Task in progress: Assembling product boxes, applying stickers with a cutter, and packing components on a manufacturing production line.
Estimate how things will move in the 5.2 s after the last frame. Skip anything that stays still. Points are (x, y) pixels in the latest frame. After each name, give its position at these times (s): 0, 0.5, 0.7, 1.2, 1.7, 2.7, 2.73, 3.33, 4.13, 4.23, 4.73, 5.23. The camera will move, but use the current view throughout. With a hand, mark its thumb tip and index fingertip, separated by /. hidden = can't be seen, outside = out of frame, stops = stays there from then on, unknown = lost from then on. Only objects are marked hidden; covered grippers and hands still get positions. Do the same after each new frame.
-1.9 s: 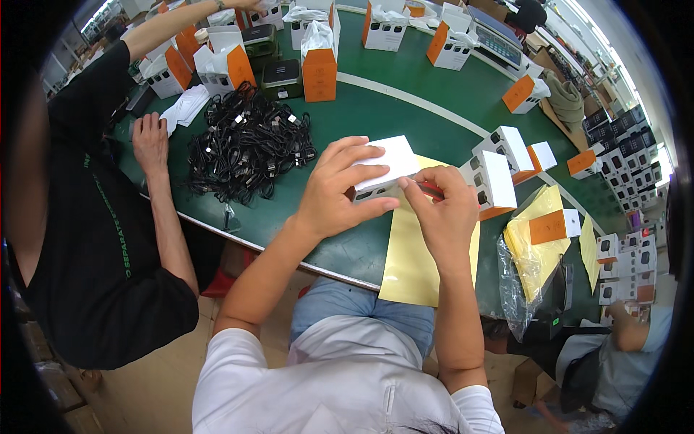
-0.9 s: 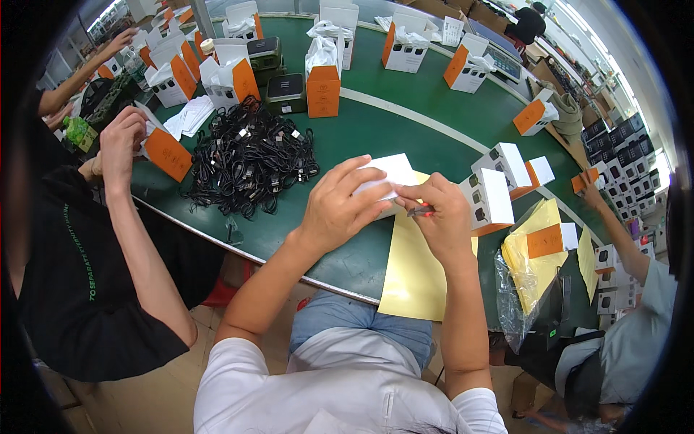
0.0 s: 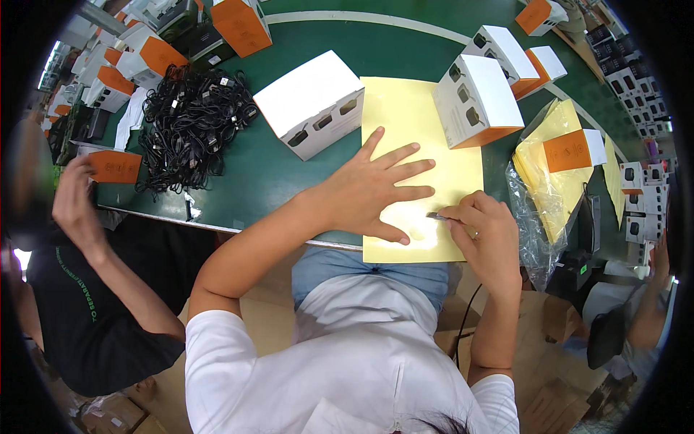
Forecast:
white and orange closed box: (311, 105) (311, 105) (311, 105) (330, 93) (340, 161) (364, 188) (364, 190) (378, 26) stops
red utility cutter: (447, 218) (453, 226) (456, 228) (483, 231) (462, 205) (433, 197) (439, 188) (489, 212) (464, 219) (463, 219) (465, 225) (516, 236)
left hand: (405, 241)/(432, 193) (410, 252)/(433, 194) (412, 255)/(428, 189) (338, 116)/(341, 67) (293, 139)/(310, 110) (322, 159)/(346, 136) (321, 160)/(346, 137) (383, 27)/outside (423, 243)/(448, 190) (424, 244)/(449, 190) unknown
right hand: (457, 224)/(450, 214) (434, 232)/(443, 221) (435, 230)/(448, 224) (460, 229)/(473, 223) (427, 202)/(438, 196) (379, 229)/(431, 190) (384, 227)/(437, 186) (476, 219)/(492, 200) (472, 223)/(470, 216) (469, 223)/(466, 217) (452, 229)/(463, 219) (497, 232)/(509, 231)

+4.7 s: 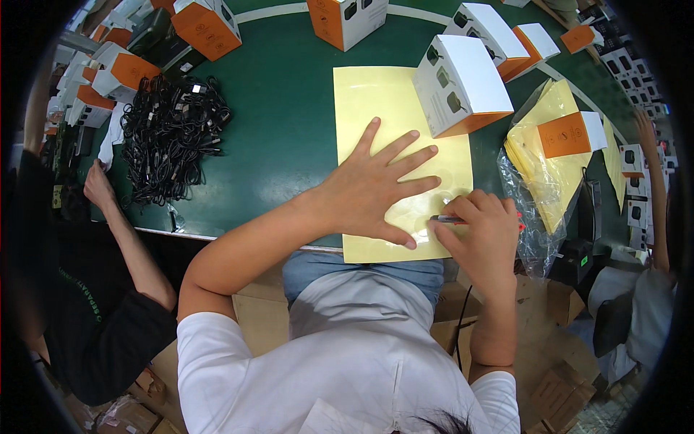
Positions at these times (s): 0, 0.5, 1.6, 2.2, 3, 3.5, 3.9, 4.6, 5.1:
white and orange closed box: (461, 86) (461, 86) (391, 114) (392, 111) (392, 104) (387, 103) (389, 106) (358, 90) (358, 90)
red utility cutter: (455, 220) (510, 232) (459, 157) (461, 131) (439, 163) (449, 127) (439, 153) (466, 224) (463, 214)
right hand: (442, 225)/(453, 214) (489, 229)/(503, 227) (427, 152)/(446, 150) (446, 129)/(470, 119) (419, 140)/(420, 127) (425, 131)/(427, 114) (413, 130)/(410, 113) (476, 228)/(467, 215) (469, 217)/(466, 209)

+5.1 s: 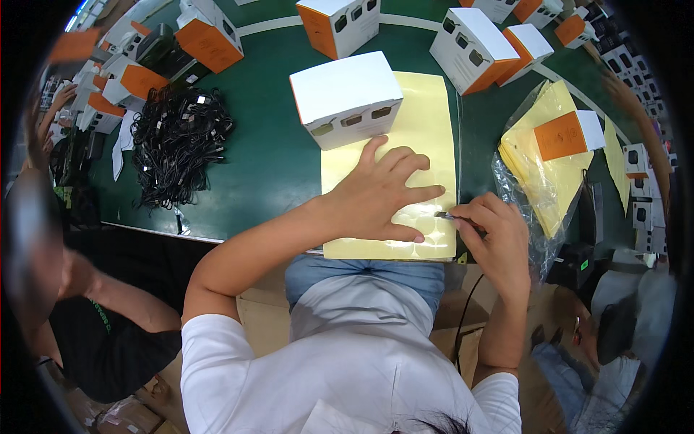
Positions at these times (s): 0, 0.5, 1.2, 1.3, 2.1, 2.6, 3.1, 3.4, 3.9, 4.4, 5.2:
white and orange closed box: (346, 100) (346, 100) (346, 100) (346, 100) (360, 152) (372, 169) (311, 130) (254, 35) stops
white and orange closed box: (473, 50) (473, 50) (473, 50) (473, 50) (473, 50) (473, 50) (473, 50) (473, 50) (469, 58) (290, 94) (283, 93)
red utility cutter: (458, 218) (456, 221) (467, 229) (474, 229) (480, 205) (450, 194) (487, 179) (472, 196) (474, 216) (471, 209) (447, 227)
left hand: (422, 239)/(440, 193) (422, 241)/(443, 193) (422, 248)/(447, 190) (422, 244)/(444, 188) (304, 120)/(328, 98) (319, 135)/(339, 113) (281, 114)/(270, 79) (268, 31)/(241, 16) (442, 44)/(495, 37) (286, 114)/(276, 73) unknown
right hand: (464, 221)/(460, 213) (462, 224)/(460, 217) (449, 228)/(466, 226) (455, 227)/(472, 227) (444, 201)/(461, 199) (413, 197)/(448, 192) (458, 173)/(472, 179) (455, 194)/(468, 180) (467, 225)/(472, 204) (471, 213)/(466, 192) (449, 228)/(449, 222)

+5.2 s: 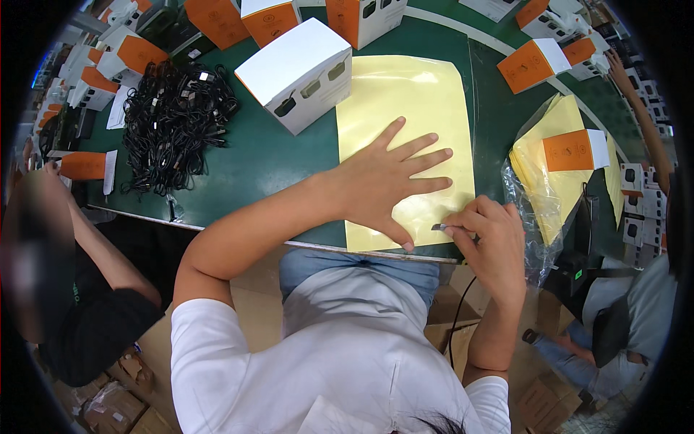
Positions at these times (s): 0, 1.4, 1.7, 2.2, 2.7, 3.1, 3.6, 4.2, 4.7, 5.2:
white and orange closed box: (296, 76) (296, 76) (296, 76) (324, 71) (331, 77) (326, 79) (326, 79) (331, 73) (302, 82) (302, 82)
red utility cutter: (453, 228) (452, 227) (460, 232) (507, 228) (422, 103) (373, 76) (395, 72) (380, 79) (426, 228) (417, 234)
right hand: (455, 229)/(456, 223) (446, 233)/(454, 226) (450, 233)/(463, 227) (485, 228)/(496, 226) (382, 107)/(401, 104) (339, 82)/(364, 76) (361, 72)/(371, 60) (353, 105)/(355, 56) (436, 234)/(429, 223) (421, 239)/(423, 230)

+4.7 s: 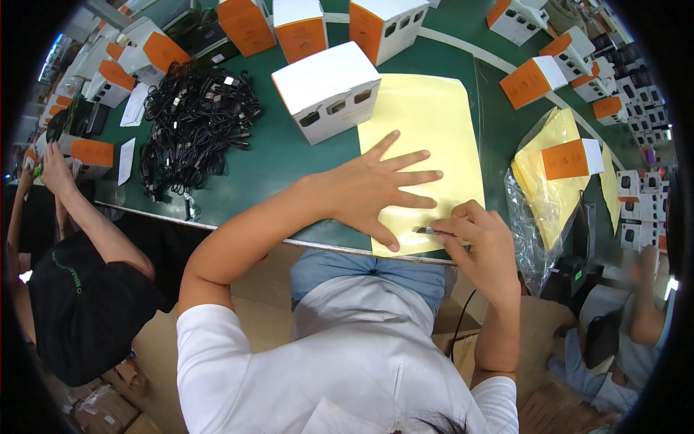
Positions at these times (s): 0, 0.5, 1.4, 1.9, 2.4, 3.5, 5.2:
white and orange closed box: (327, 92) (327, 92) (340, 86) (367, 157) (376, 170) (483, 40) (548, 72)
red utility cutter: (438, 231) (430, 238) (489, 233) (481, 205) (459, 194) (503, 212) (472, 182)
right hand: (448, 236)/(440, 226) (433, 242)/(435, 234) (466, 237)/(479, 232) (447, 206)/(461, 201) (433, 194)/(452, 189) (487, 202)/(494, 190) (479, 194)/(480, 174)

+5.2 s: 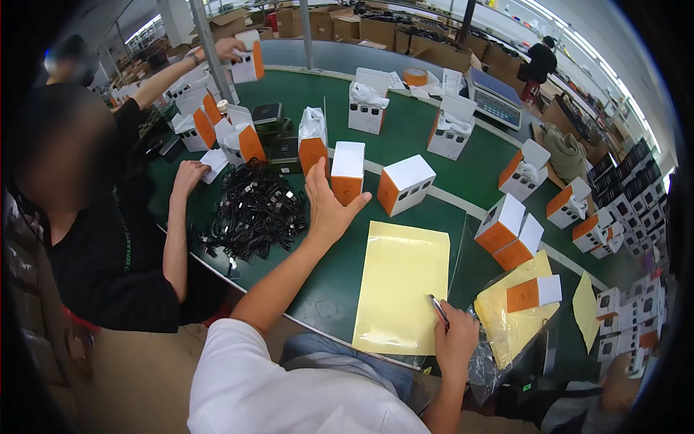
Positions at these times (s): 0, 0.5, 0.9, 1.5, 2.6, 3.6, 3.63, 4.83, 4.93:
white and orange closed box: (406, 184) (406, 188) (449, 196) (502, 218) stops
white and orange closed box: (347, 171) (365, 174) (415, 170) (467, 186) (485, 199) stops
white and orange closed box: (534, 293) (534, 293) (534, 293) (529, 292) (587, 294) (587, 294) (587, 294) hidden hidden
open box with white wrapping: (451, 128) (451, 128) (451, 128) (451, 128) (451, 128) (438, 167) (431, 162) (358, 173) (362, 172)
open box with white wrapping: (524, 171) (524, 171) (524, 171) (524, 171) (524, 171) (553, 194) (549, 188) (406, 153) (416, 151)
left hand: (364, 191)/(326, 157) (369, 201)/(348, 167) (416, 187)/(400, 156) (464, 204)/(454, 169) (473, 223)/(468, 187) (429, 183)/(423, 149) (420, 181)/(414, 145) (356, 204)/(346, 161) (361, 203)/(344, 162)
right hand: (444, 322)/(448, 307) (390, 196)/(430, 160) (443, 209)/(455, 169) (523, 298)/(555, 259) (547, 216)/(563, 197) (564, 206)/(564, 198) (563, 201)/(563, 193) (421, 164)/(419, 158) (435, 163)/(434, 158)

